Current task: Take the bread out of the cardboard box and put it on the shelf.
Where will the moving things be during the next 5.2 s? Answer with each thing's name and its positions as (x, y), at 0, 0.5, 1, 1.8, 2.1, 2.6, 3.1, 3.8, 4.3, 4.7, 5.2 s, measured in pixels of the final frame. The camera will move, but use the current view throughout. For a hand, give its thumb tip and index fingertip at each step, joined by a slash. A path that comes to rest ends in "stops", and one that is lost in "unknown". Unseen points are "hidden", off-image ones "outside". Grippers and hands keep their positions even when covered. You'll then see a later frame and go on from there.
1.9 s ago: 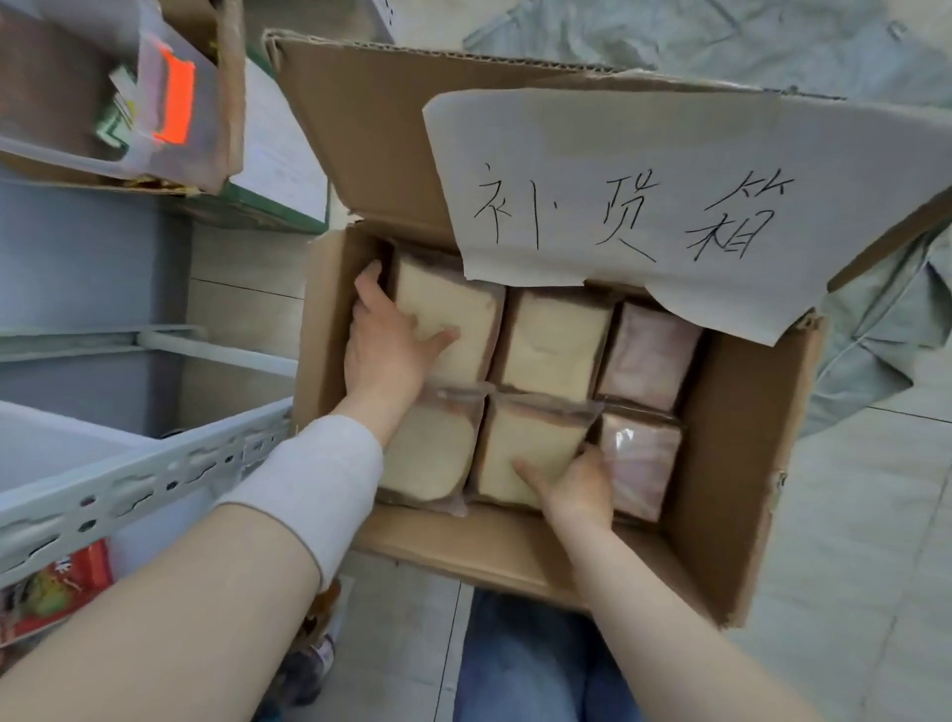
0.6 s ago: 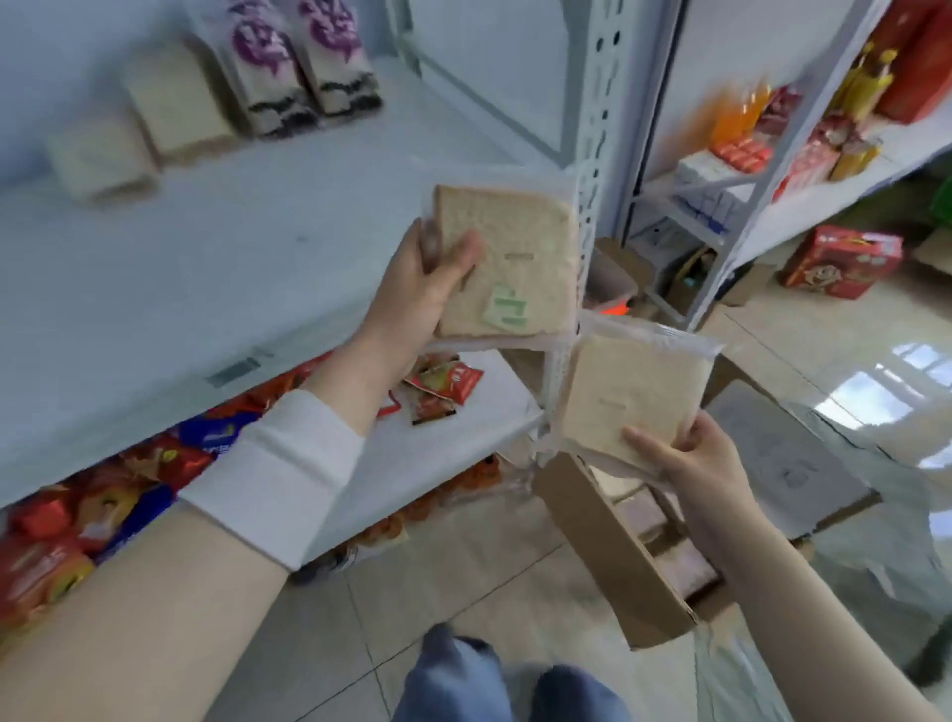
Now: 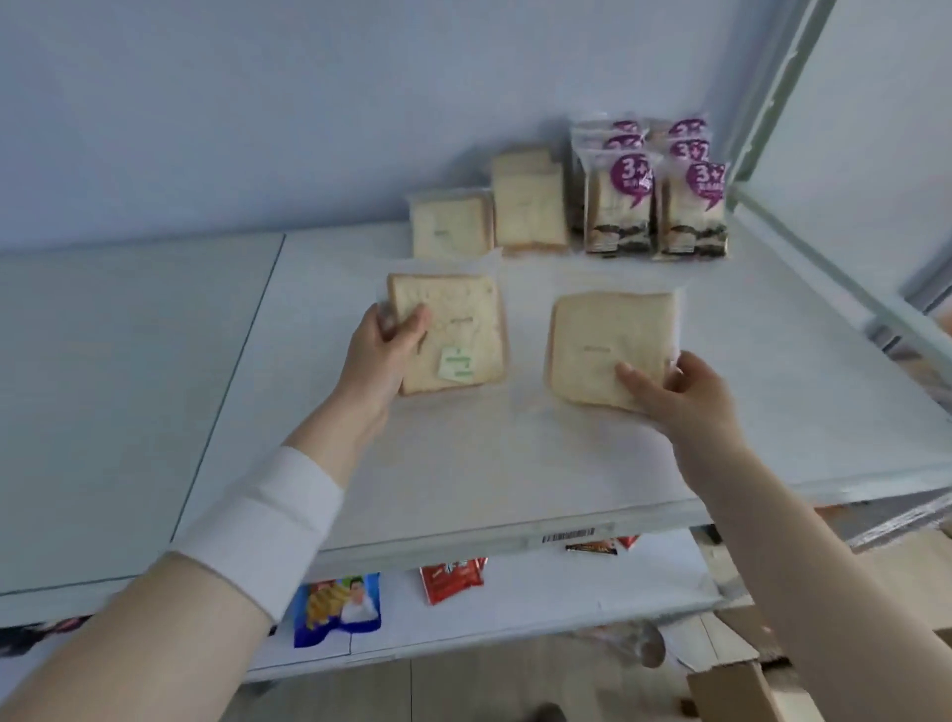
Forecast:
white bread pack with green sachet: (449, 332) (455, 247) (451, 237) stops
white bread pack: (613, 348) (540, 234) (536, 220) stops
white bread pack: hidden hidden hidden (863, 694) (863, 694) (863, 694) (858, 700) (908, 676) outside (626, 554) (455, 306)
white bread pack: (806, 721) (806, 721) (806, 721) (806, 721) (806, 721) (806, 721) (803, 714) outside outside (832, 636) (575, 295)
left hand: (427, 305)/(421, 309) (442, 230)/(408, 224) (455, 230)/(409, 193) outside outside outside/(887, 706) (853, 694)/(849, 645) (913, 681)/(872, 636) outside/(921, 638) (589, 507)/(593, 503) (439, 294)/(428, 299)
right hand: (616, 368)/(633, 360) (543, 250)/(575, 228) (554, 256)/(586, 205) outside outside outside (797, 715)/outside outside outside (828, 649)/(810, 633) (587, 300)/(600, 300)

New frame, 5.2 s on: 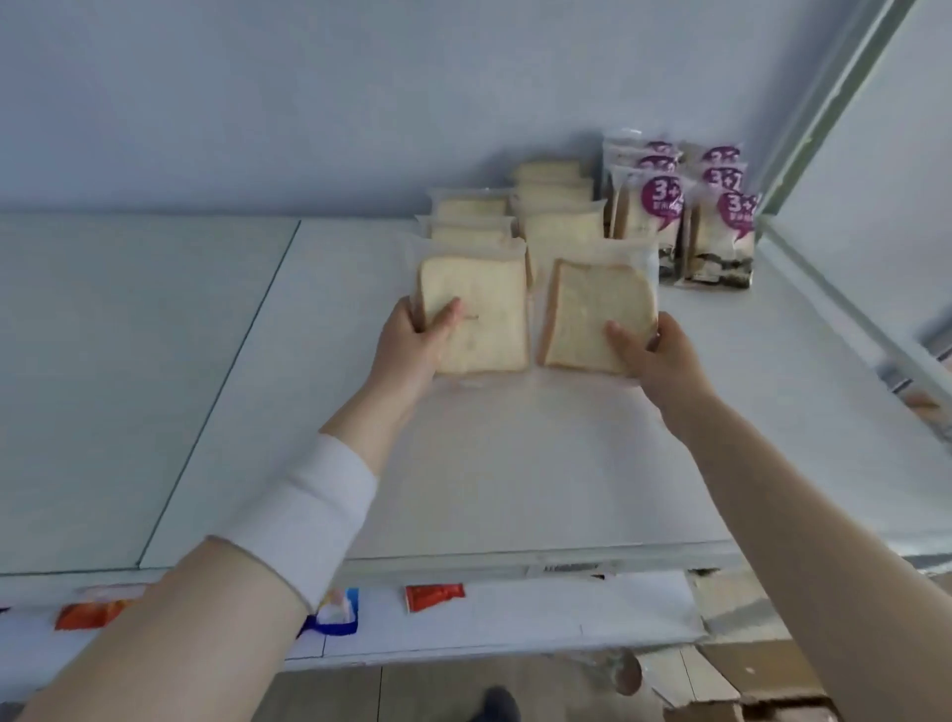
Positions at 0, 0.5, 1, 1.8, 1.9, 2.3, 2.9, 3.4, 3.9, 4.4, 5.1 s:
white bread pack: (474, 314) (470, 299) (464, 271) stops
white bread pack: (599, 316) (573, 294) (577, 271) stops
white bread pack: outside outside outside outside outside outside outside outside outside (669, 474) (482, 325)
white bread pack: outside outside outside outside outside outside outside outside outside (896, 685) (583, 333)
left hand: (458, 300)/(446, 304) (464, 292)/(410, 265) (574, 336)/(584, 275) outside outside outside outside outside outside/(870, 721) (629, 441)/(605, 413) (456, 316)/(419, 291)
right hand: (610, 321)/(622, 322) (581, 303)/(620, 275) (646, 400)/(681, 348) outside outside outside outside outside outside (907, 716)/(881, 684) (599, 348)/(639, 322)

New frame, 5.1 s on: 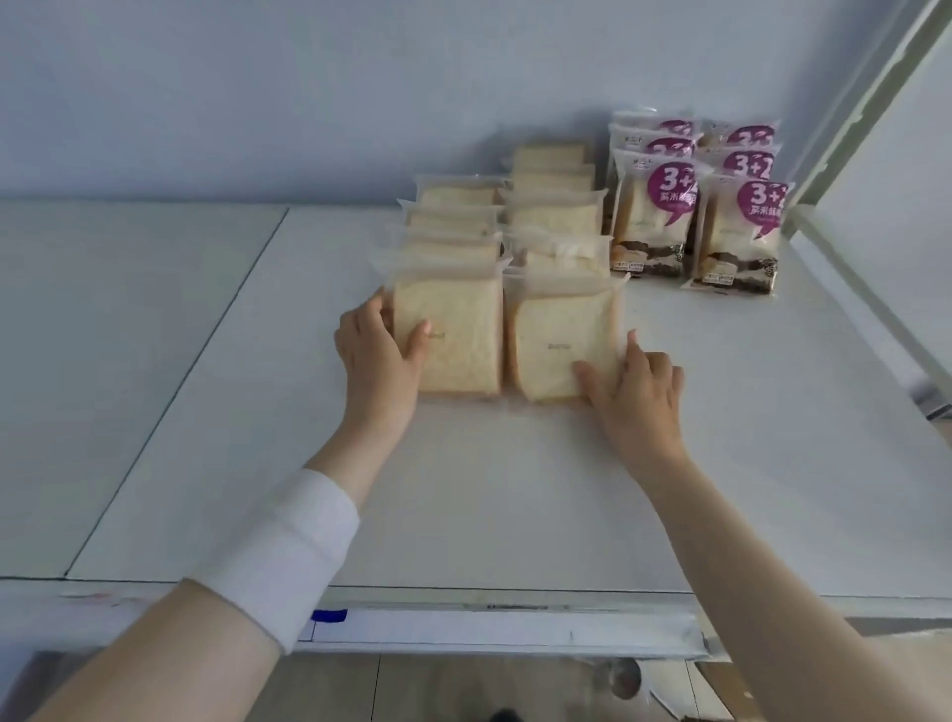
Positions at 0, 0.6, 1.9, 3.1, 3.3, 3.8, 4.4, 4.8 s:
white bread pack: (565, 342) (573, 361) stops
purple swirl bread pack: outside outside outside outside outside outside (141, 406) (180, 251)
purple swirl bread pack: outside outside outside outside outside outside (374, 509) (298, 243)
left hand: (420, 322)/(384, 293) (679, 428)/(699, 329) outside outside outside outside (116, 338)/(125, 346) (149, 211)/(160, 216)
right hand: (580, 361)/(631, 332) (734, 510)/(825, 440) outside outside outside outside (355, 555)/(400, 516) (288, 264)/(331, 256)

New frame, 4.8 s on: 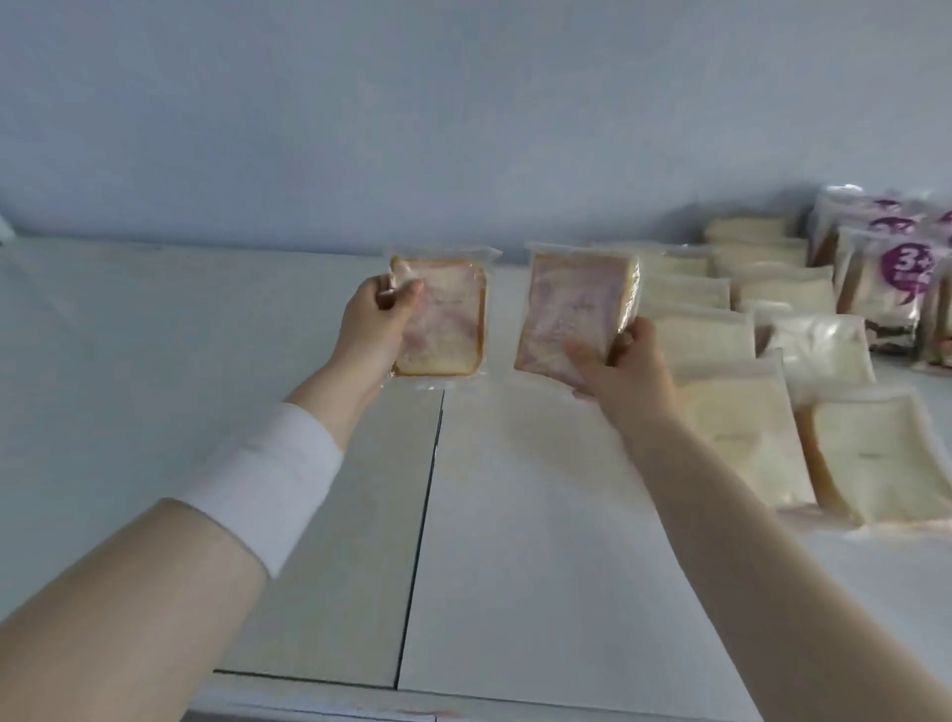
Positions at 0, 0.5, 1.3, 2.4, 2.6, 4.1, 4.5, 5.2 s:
purple swirl bread pack: (439, 316) (471, 243) (479, 265) stops
purple swirl bread pack: (574, 316) (559, 253) (558, 242) (553, 267) stops
left hand: (411, 275)/(408, 279) (451, 214)/(435, 217) (473, 224)/(430, 200) outside outside outside outside outside
right hand: (561, 336)/(598, 329) (553, 264)/(589, 251) (552, 270)/(603, 235) outside outside outside outside outside

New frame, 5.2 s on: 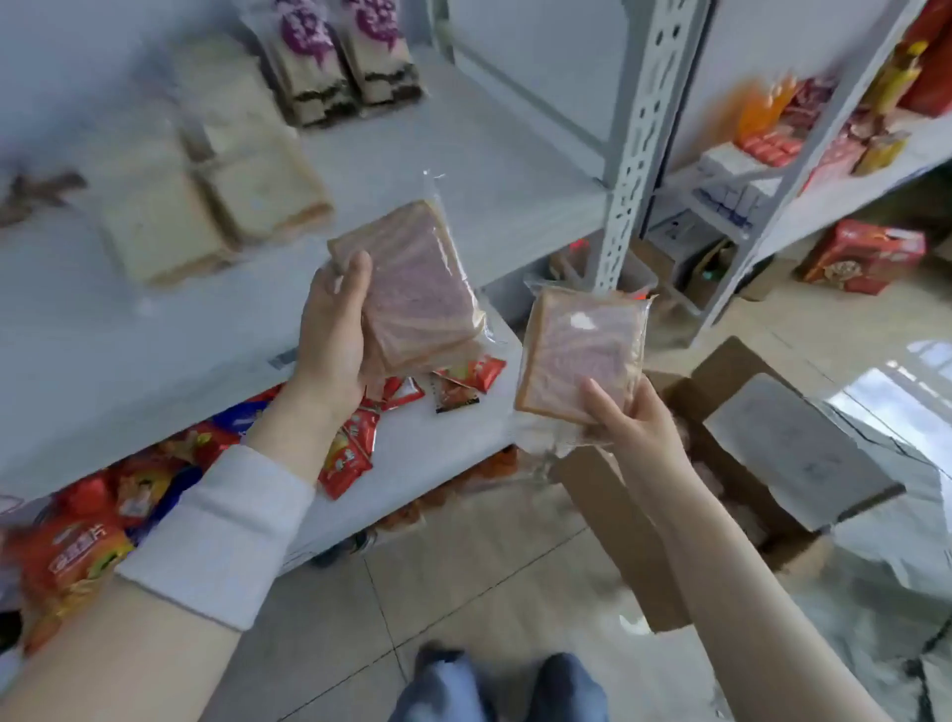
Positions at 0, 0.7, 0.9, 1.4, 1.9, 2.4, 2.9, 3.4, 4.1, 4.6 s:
purple swirl bread pack: (412, 286) outside outside outside outside stops
purple swirl bread pack: (583, 357) outside outside (47, 182) (44, 175) stops
purple swirl bread pack: (669, 429) (669, 429) (669, 429) (669, 429) (669, 429) (669, 429) (669, 429) (669, 429) (668, 453) (672, 421)
purple swirl bread pack: (624, 457) (624, 457) (624, 457) (624, 457) (624, 457) (624, 457) (624, 457) (624, 457) (637, 465) (731, 497)
left hand: (378, 236)/(375, 245) outside outside outside outside (473, 247)/(452, 229) (740, 395)/(721, 384) (680, 442)/(669, 418) (674, 445)/(661, 433) (678, 404)/(664, 397)
right hand: (583, 383)/(585, 370) outside/(10, 230) outside/(28, 185) (56, 182)/(75, 135) outside (543, 226)/(579, 220) (821, 445)/(843, 461) (693, 495)/(700, 511) (629, 472)/(630, 484) (716, 509)/(724, 516)

